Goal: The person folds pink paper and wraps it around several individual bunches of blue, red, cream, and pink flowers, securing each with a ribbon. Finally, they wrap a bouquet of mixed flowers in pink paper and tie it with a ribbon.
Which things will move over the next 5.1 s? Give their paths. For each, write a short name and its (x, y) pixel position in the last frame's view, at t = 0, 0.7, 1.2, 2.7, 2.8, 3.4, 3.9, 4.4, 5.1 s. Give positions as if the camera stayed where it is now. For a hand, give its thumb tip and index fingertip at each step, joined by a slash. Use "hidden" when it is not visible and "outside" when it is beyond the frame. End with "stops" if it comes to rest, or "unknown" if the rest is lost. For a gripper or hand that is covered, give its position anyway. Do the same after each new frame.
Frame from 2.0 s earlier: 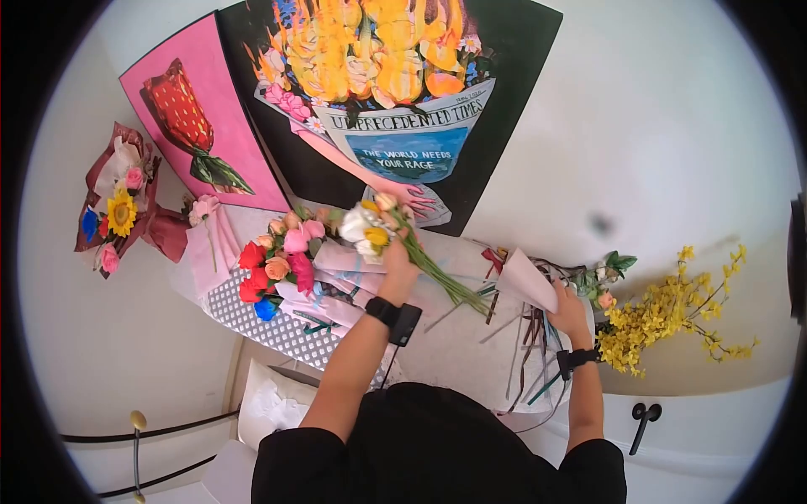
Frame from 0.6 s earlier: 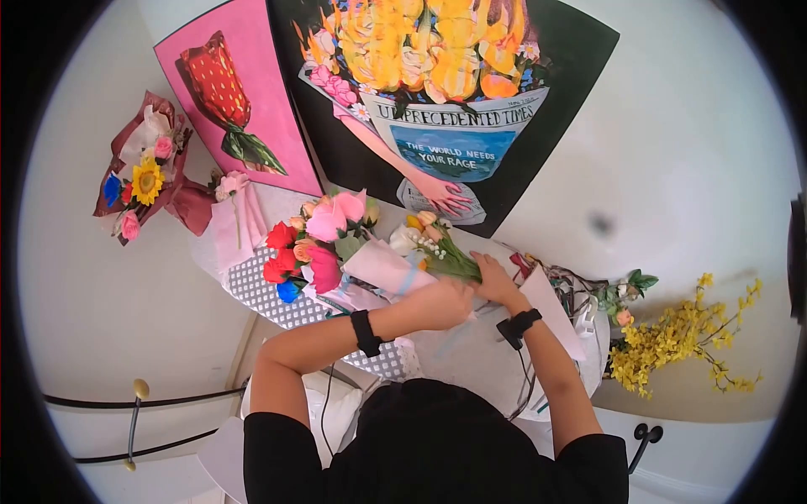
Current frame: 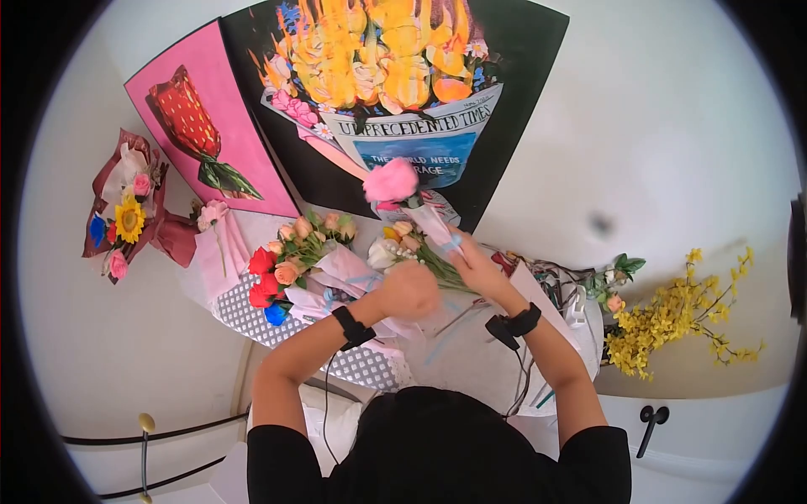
pink flower bunch: (393, 185) (398, 186) (376, 197) (353, 220) (363, 222) (419, 237) (381, 242) (416, 240) (407, 249)
pink wrapping paper: (440, 236) (458, 249) (437, 264) (410, 274) (420, 274) (471, 287) (474, 306) (535, 310) (543, 313)
light blue ribbon: (450, 243) (446, 255) (463, 241) (607, 310) (579, 294) hidden hidden hidden hidden
left hand: (431, 301)/(440, 283) (445, 220)/(451, 214) (418, 224)/(423, 233) (388, 240)/(385, 232) (399, 244)/(396, 234) (452, 260)/(449, 241) (393, 228)/(398, 230) (430, 235)/(428, 236) (346, 243)/(334, 234)
right hand: (449, 259)/(444, 237) (467, 225)/(463, 213) (540, 213)/(534, 199) (615, 260)/(611, 266) (584, 264)/(579, 270) (482, 294)/(481, 264) (488, 301)/(481, 315) (547, 289)/(551, 275) (440, 280)/(433, 249)

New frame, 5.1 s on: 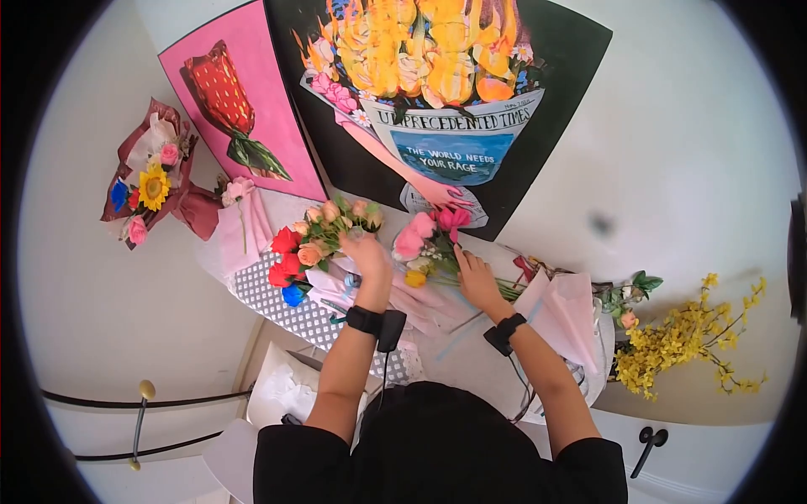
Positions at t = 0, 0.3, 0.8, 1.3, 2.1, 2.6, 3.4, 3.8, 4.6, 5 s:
peach rose bunch: (332, 231) (332, 231) (339, 225) (328, 166) (383, 176) (367, 180) (348, 200) (396, 208) (361, 206) (421, 227)
pink wrapping paper: (401, 290) (401, 290) (394, 273) (405, 245) (436, 272) (423, 244) (427, 264) (464, 258) (516, 315) (567, 309)
light blue ribbon: hidden hidden hidden (408, 251) (468, 252) (438, 254) (578, 318) hidden hidden hidden
left hand: (373, 231)/(362, 221) (349, 234)/(329, 222) (372, 240)/(364, 238) (369, 199)/(364, 187) (414, 218)/(408, 212) (408, 216)/(398, 205) (393, 223)/(378, 210) (450, 241)/(437, 223) (376, 193)/(383, 196) (446, 223)/(438, 216)
right hand: (461, 278)/(458, 246) (432, 282)/(423, 257) (433, 270)/(432, 252) (448, 235)/(441, 235) (521, 217)/(511, 221) (442, 288)/(444, 284) (588, 269)/(593, 277) (468, 292)/(477, 255) (530, 315)/(527, 317) (591, 308)/(592, 308)

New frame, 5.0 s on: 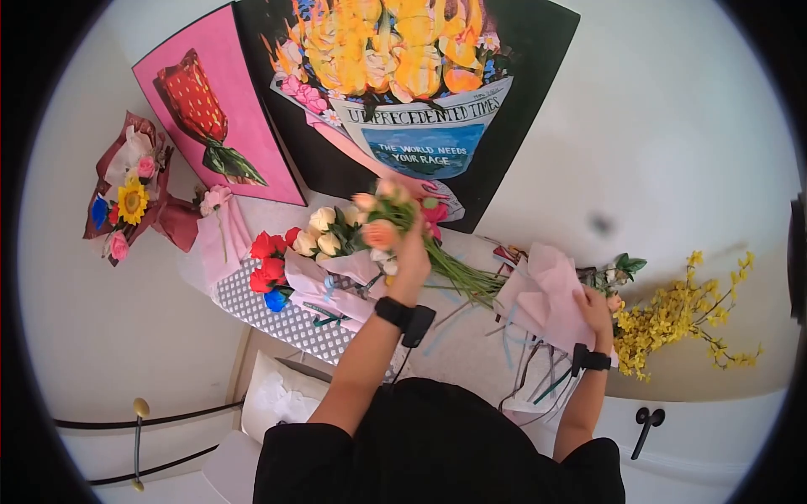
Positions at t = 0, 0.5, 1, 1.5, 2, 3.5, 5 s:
peach rose bunch: (397, 223) (403, 229) (394, 221) (366, 247) stops
cream rose bunch: (325, 234) (325, 234) (325, 234) (325, 234) (325, 231) (317, 152) (342, 142)
pink wrapping paper: (357, 268) (357, 268) (363, 279) (378, 281) (386, 282) (432, 199) (464, 195)
dark green ribbon: hidden hidden hidden hidden hidden (434, 237) (448, 246)
left hand: (422, 217)/(414, 211) (430, 243)/(419, 225) (355, 266)/(333, 265) (363, 260)/(357, 259) (374, 252)/(377, 251) (406, 208)/(409, 186) (415, 211)/(417, 193)
right hand: (575, 293)/(577, 293) (451, 272)/(452, 243) (444, 261)/(440, 234) (434, 264)/(441, 228) (435, 260)/(435, 234) (455, 254)/(458, 221) (469, 232)/(453, 215)

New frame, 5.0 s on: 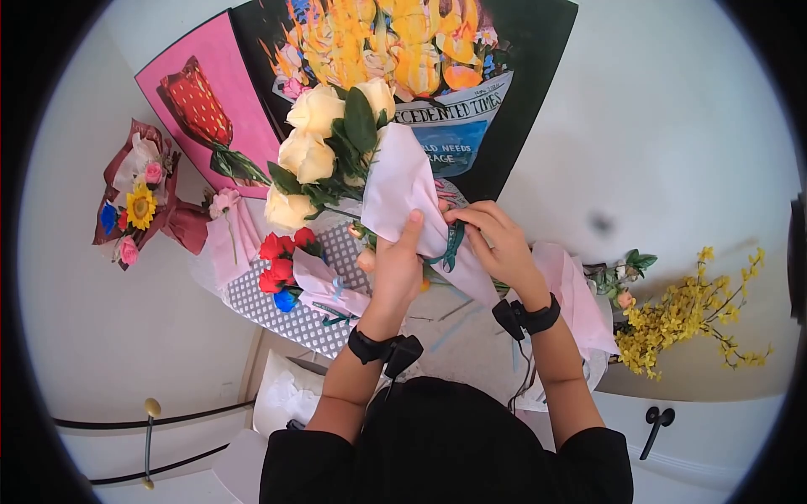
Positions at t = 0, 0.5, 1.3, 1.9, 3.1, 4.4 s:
cream rose bunch: (328, 149) (329, 152) (334, 153) (312, 179) (394, 206) (412, 217)
pink wrapping paper: (414, 208) (416, 215) (410, 193) (384, 221) (429, 258) (549, 249)
dark green ribbon: (450, 246) (465, 235) (432, 248) (556, 281) (549, 282) (549, 282)
left hand: (418, 211)/(420, 192) (414, 215)/(413, 197) (414, 208)/(413, 193) (381, 216)/(376, 205) (436, 224)/(435, 211) (404, 231)/(372, 221)
right hand: (472, 231)/(456, 214) (501, 216)/(503, 212) (446, 253)/(444, 239) (628, 230)/(616, 242) (490, 291)/(480, 251) (571, 277)/(575, 245)

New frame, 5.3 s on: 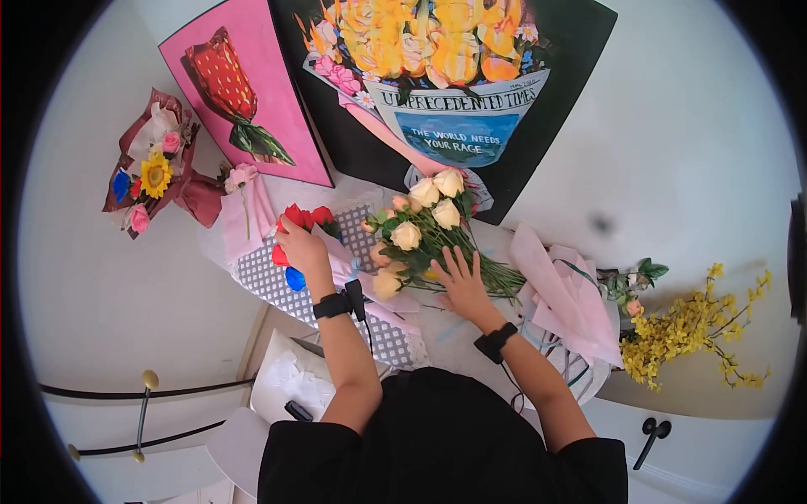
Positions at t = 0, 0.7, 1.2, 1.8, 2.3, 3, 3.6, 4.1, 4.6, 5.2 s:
red rose bunch: (299, 232) (366, 158) (436, 130) (429, 118) (414, 115) (384, 128) (397, 131) (357, 151) (390, 154) (439, 171)
pink wrapping paper: (372, 290) (405, 242) (446, 222) (451, 207) (452, 207) (434, 214) (441, 200) (412, 221) (453, 226) (485, 259)
light blue ribbon: (354, 270) (415, 258) (449, 246) (453, 238) (463, 239) (496, 230) (578, 261) (625, 281) (505, 250) (507, 271)
left hand: (306, 230)/(284, 215) (341, 194)/(336, 154) (405, 180)/(354, 145) (451, 184)/(447, 174) (450, 185)/(442, 169) (429, 184)/(414, 167) (436, 186)/(424, 170) (398, 193)/(381, 178) (437, 202)/(418, 187) (475, 218)/(475, 203)
right hand: (442, 298)/(434, 261) (456, 272)/(461, 234) (441, 262)/(437, 250) (475, 234)/(476, 225) (490, 229)/(492, 227) (571, 227)/(571, 222) (467, 252)/(468, 244) (669, 258)/(662, 252) (506, 262)/(521, 228) (497, 283)/(490, 270)

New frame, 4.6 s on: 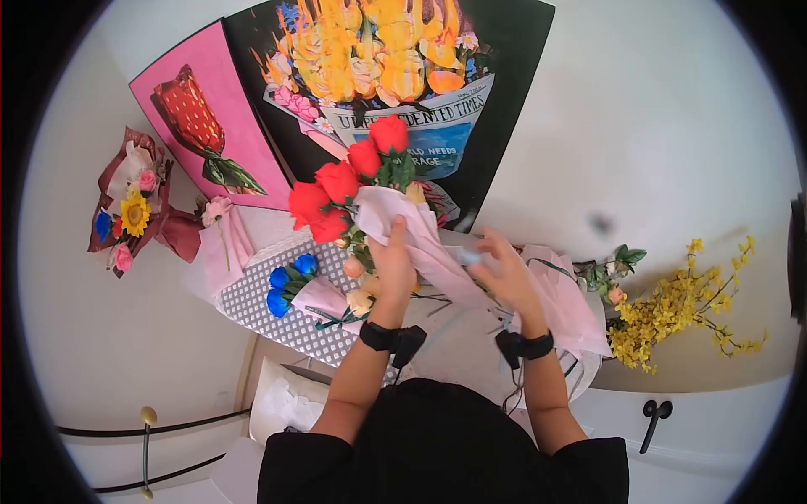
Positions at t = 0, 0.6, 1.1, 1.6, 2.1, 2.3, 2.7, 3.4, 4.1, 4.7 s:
red rose bunch: (351, 176) (399, 187) (345, 185) (399, 199) (386, 205) (355, 191) (287, 200) (394, 217) (378, 224) (378, 224)
pink wrapping paper: (416, 239) (453, 267) (428, 266) (452, 260) (454, 261) (454, 258) (536, 253) (542, 261) (540, 267) (540, 267)
light blue ribbon: (470, 257) (477, 277) (572, 262) hidden hidden hidden hidden hidden hidden hidden
left hand: (399, 217)/(381, 205) (437, 230)/(436, 215) (394, 217)/(389, 208) (445, 230)/(441, 221) (424, 224)/(427, 220) (395, 202)/(396, 200) (315, 192)/(321, 198) (430, 242)/(414, 228) (315, 273)/(296, 259) (318, 288)/(292, 277)
right hand: (473, 268)/(485, 233) (467, 290)/(460, 278) (583, 254)/(577, 258) (456, 297)/(472, 247) (472, 298)/(477, 256) (477, 294)/(479, 254) (555, 286)/(563, 253) (498, 274)/(512, 241) (418, 279)/(419, 248) (399, 297)/(389, 274)

